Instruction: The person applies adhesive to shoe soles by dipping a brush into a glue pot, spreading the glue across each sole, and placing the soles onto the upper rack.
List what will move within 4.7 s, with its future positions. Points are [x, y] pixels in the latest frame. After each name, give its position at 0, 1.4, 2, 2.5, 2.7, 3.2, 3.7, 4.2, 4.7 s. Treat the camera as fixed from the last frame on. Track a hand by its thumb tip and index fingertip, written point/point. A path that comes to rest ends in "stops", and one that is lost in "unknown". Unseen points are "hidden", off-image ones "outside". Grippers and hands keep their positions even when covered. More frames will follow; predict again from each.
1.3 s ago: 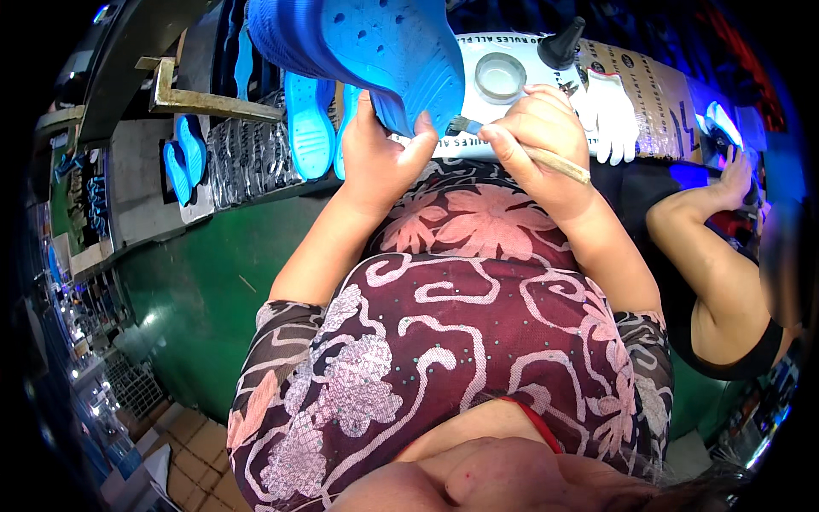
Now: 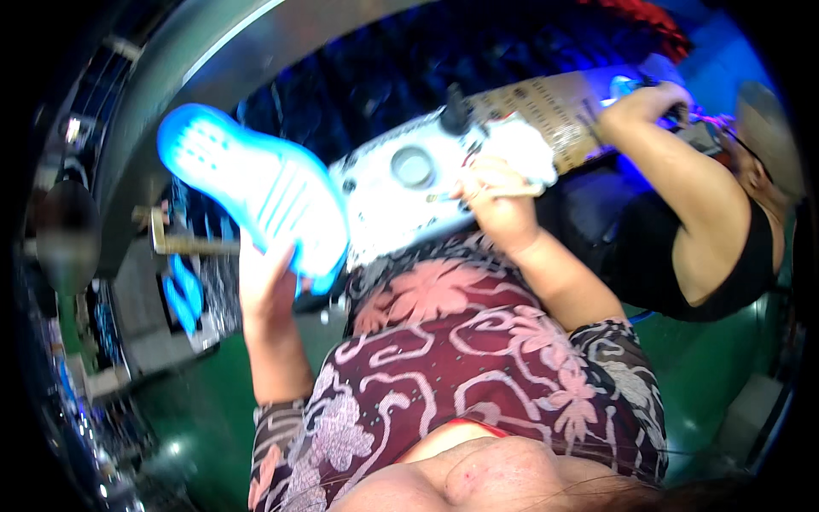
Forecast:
wooden-handled glue brush: [486, 193] [483, 199] [487, 197] [441, 217] [425, 231] [422, 234] [427, 235] [431, 234] [454, 221]
stack of blue shoe soles: hidden [276, 249] [285, 232] [283, 182] [301, 183] [309, 186] [311, 188] [335, 196] [293, 187]
left hand: [291, 239]/[270, 196] [276, 268]/[262, 259] [281, 261]/[286, 261] [332, 240]/[305, 216] [345, 245]/[316, 216] [346, 246]/[318, 220] [351, 245]/[324, 222] [354, 244]/[330, 224] [339, 236]/[318, 213]
right hand: [462, 179]/[465, 196] [467, 185]/[462, 203] [479, 175]/[472, 195] [411, 202]/[418, 218] [395, 220]/[407, 231] [392, 227]/[406, 233] [398, 229]/[408, 232] [399, 229]/[410, 237] [426, 207]/[435, 220]

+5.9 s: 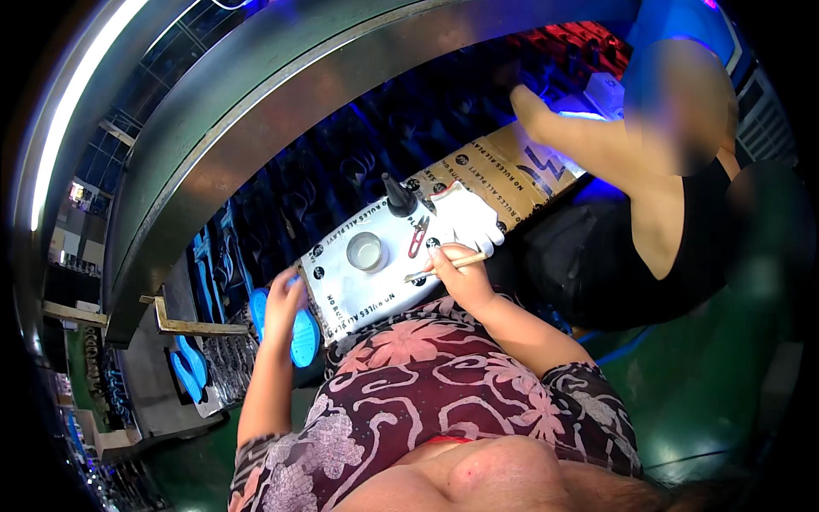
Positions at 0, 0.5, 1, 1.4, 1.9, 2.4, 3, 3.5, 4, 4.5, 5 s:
wooden-handled glue brush: [447, 266] [429, 272] [407, 273] [370, 315] [372, 316] [373, 319] [372, 314] [381, 307] [435, 277] [468, 263] [433, 262]
stack of blue shoe soles: [305, 330] [304, 303] [268, 309] [268, 282] [276, 284] [271, 288] [261, 301] [252, 294] [315, 271] hidden hidden
stack of blue shoe soles: [261, 314] [261, 314] [261, 314] [261, 314] [261, 314] [261, 314] [261, 314] [261, 314] [261, 314] [266, 325] [270, 332]
left hand: [300, 283]/[297, 273] [306, 339]/[312, 340] [307, 332]/[295, 315] [315, 314]/[300, 298] [321, 318]/[302, 300] [318, 316]/[298, 300] [315, 315]/[295, 304] [305, 310]/[281, 296] [303, 326]/[325, 275] [380, 69]/[397, 71] [271, 356]/[252, 353]
right hand: [432, 253]/[430, 268] [414, 257]/[414, 273] [393, 255]/[393, 275] [349, 306]/[361, 313] [348, 309]/[361, 312] [351, 319]/[362, 317] [349, 311]/[359, 315] [358, 297]/[370, 306] [422, 261]/[419, 276] [457, 246]/[453, 263] [421, 248]/[417, 264]

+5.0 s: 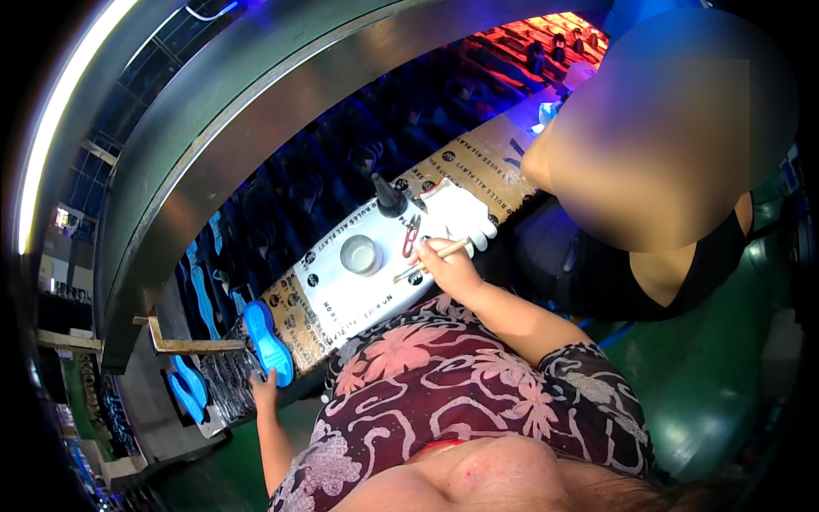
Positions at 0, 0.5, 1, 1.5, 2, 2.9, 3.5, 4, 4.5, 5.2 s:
wooden-handled glue brush: [431, 259] [397, 235] [370, 238] [378, 233] [358, 305] [362, 307] [355, 322] [354, 318] [404, 280] [452, 269]
stack of blue shoe soles: [267, 343] [282, 334] [299, 343] [272, 333] [252, 288] [263, 296] [258, 302] [263, 302] [229, 291] hidden
left hand: [271, 367]/[252, 365] [293, 363]/[285, 349] [302, 362]/[307, 353] [296, 359]/[293, 344] [300, 324]/[278, 305] [309, 328]/[284, 311] [312, 326]/[287, 316] [312, 328]/[287, 319] [269, 339]/[250, 308] [405, 71]/[443, 95]
right hand: [418, 245]/[415, 261] [381, 230]/[388, 237] [356, 239]/[365, 240] [363, 224]/[370, 235] [339, 297]/[349, 307] [336, 306]/[351, 309] [331, 322]/[346, 321] [329, 316]/[346, 318] [382, 270]/[390, 285] [447, 247]/[443, 267]

